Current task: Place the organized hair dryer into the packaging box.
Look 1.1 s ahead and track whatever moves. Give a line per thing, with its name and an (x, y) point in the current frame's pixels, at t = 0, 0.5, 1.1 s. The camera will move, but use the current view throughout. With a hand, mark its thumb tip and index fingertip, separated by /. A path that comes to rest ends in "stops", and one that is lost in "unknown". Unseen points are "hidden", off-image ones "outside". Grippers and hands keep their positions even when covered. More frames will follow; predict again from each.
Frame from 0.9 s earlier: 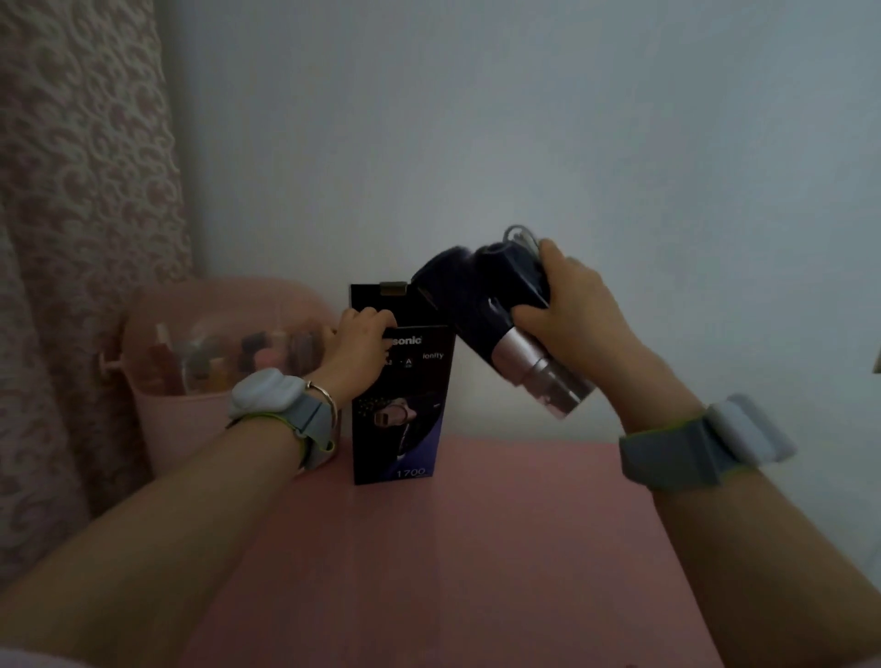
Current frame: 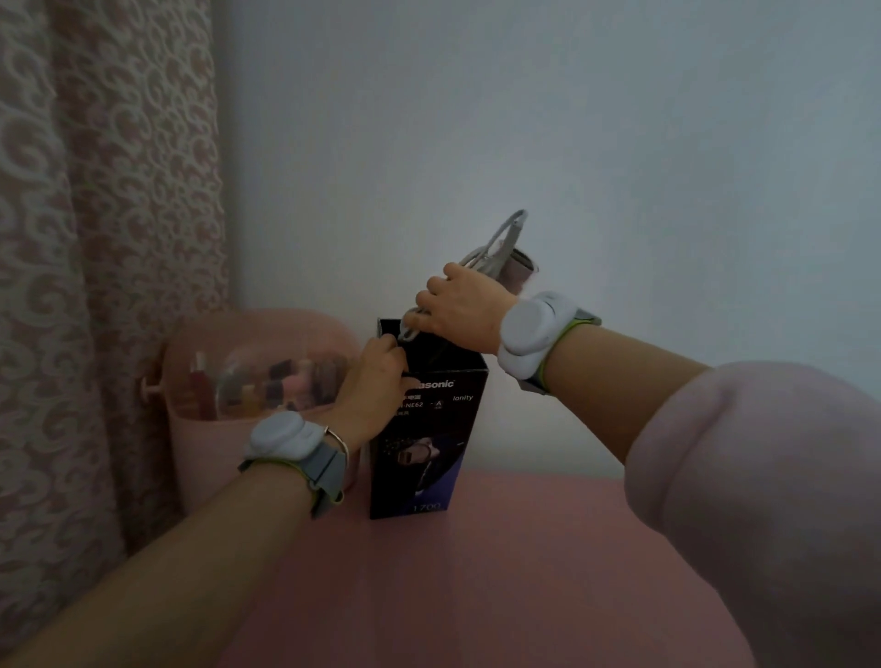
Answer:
dark blue hair dryer with cord: (475, 306) (453, 330) hidden
left hand: (415, 380)/(402, 374) (409, 379)/(393, 379) (399, 378)/(383, 380)
right hand: (432, 318)/(399, 303) (411, 357)/(403, 343) (418, 362)/(422, 364)

